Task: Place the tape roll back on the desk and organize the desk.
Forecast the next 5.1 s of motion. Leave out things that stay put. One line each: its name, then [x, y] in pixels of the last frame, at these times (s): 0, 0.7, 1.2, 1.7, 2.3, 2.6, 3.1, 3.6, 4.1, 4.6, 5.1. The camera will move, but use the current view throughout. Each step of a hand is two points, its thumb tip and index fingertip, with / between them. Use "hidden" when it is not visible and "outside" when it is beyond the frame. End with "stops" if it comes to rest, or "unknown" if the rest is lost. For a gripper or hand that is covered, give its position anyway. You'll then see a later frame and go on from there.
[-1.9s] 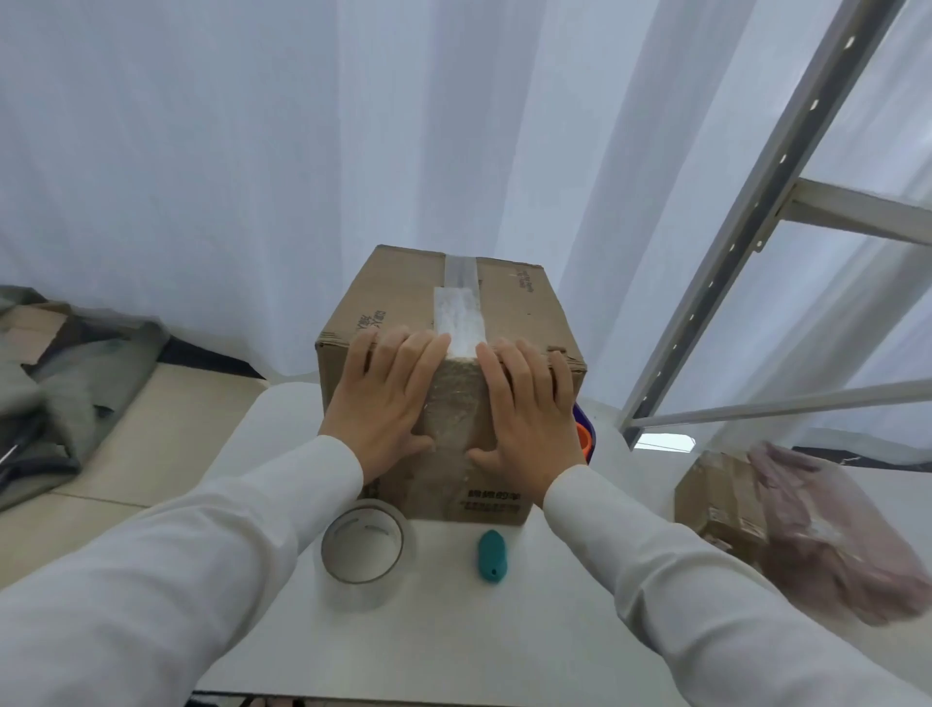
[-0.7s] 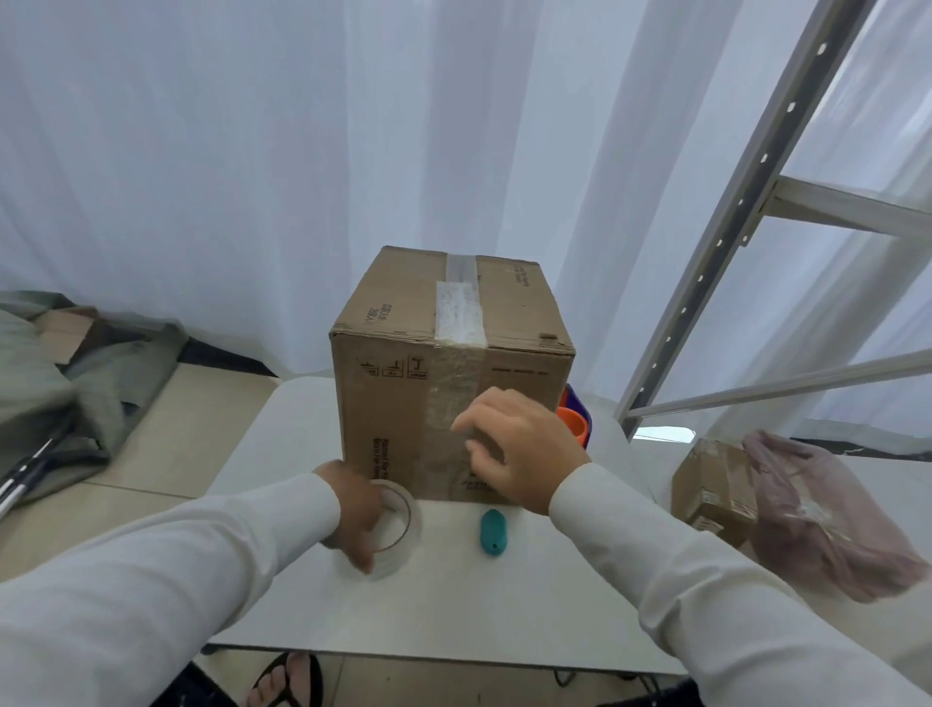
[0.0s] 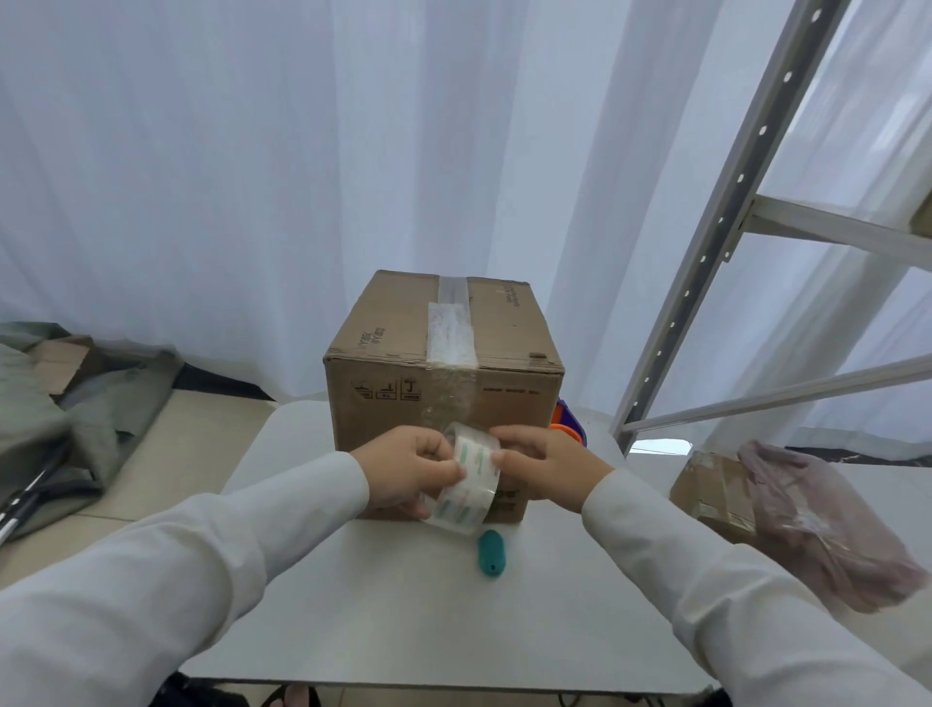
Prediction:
clear tape roll: [462, 478] [484, 485] [473, 489] [474, 488] [472, 508] [472, 515] [468, 519] [462, 499] [452, 476] [449, 475] [461, 483]
left hand: [466, 467]/[455, 475] [467, 433]/[451, 422] [453, 421]/[454, 430] [460, 428]/[465, 429] [458, 432]/[452, 433] [465, 437]/[458, 438] [466, 436]/[462, 438] [459, 413]/[465, 439] [455, 426]/[459, 446] [452, 441]/[458, 454] [461, 444]/[473, 457]
right hand: [487, 451]/[483, 430] [486, 427]/[479, 421] [471, 433]/[466, 417] [465, 431]/[466, 412] [459, 440]/[464, 423] [456, 462]/[451, 440] [455, 456]/[445, 447] [465, 445]/[456, 436] [470, 421]/[452, 413] [470, 412]/[454, 425] [468, 442]/[465, 425]

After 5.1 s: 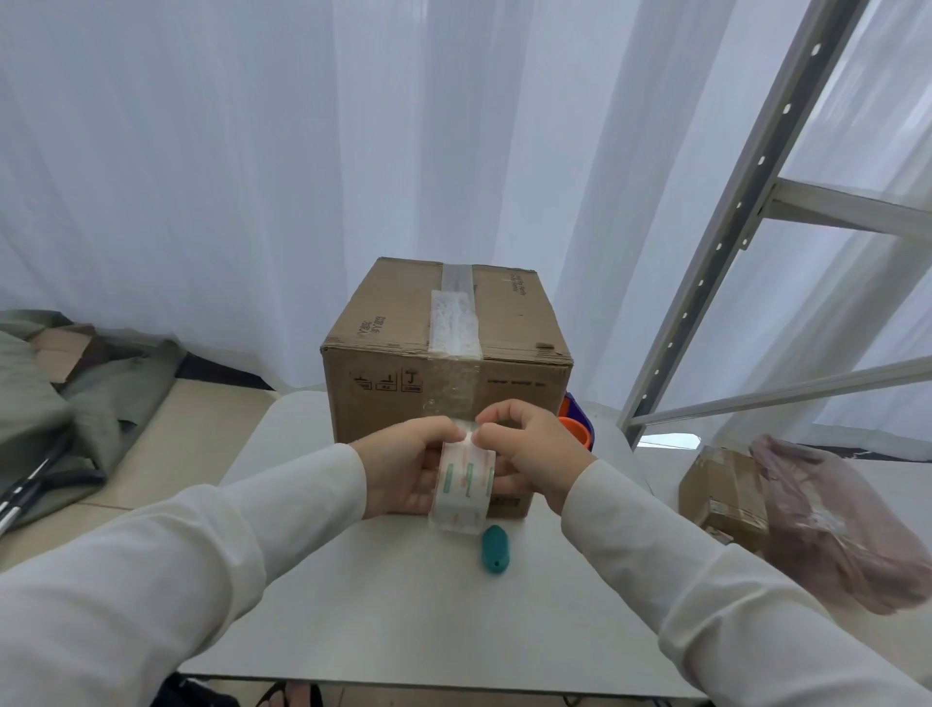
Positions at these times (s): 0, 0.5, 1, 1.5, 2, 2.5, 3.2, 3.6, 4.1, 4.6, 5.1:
clear tape roll: [463, 480] [457, 490] [443, 493] [443, 494] [442, 491] [462, 478] [603, 512] [611, 499] [591, 503] stops
small teal box cutter: [495, 548] [495, 548] [495, 548] [495, 548] [495, 548] [495, 548] [495, 548] [495, 548] [486, 552] [624, 489] [628, 533]
left hand: [464, 439]/[477, 452] [467, 469]/[450, 492] [454, 471]/[449, 488] [437, 465]/[453, 490] [460, 464]/[463, 482] [464, 466]/[467, 479] [496, 449]/[510, 461] [465, 440]/[481, 453] [477, 436]/[494, 452] [492, 454]/[507, 471] [482, 454]/[498, 472]
right hand: [471, 437]/[468, 419] [458, 465]/[466, 443] [458, 474]/[463, 451] [485, 463]/[470, 453] [465, 465]/[469, 445] [481, 453]/[478, 439] [582, 455]/[587, 487] [537, 494]/[549, 484] [487, 556]/[494, 542] [629, 486]/[627, 488] [622, 529]/[633, 545]

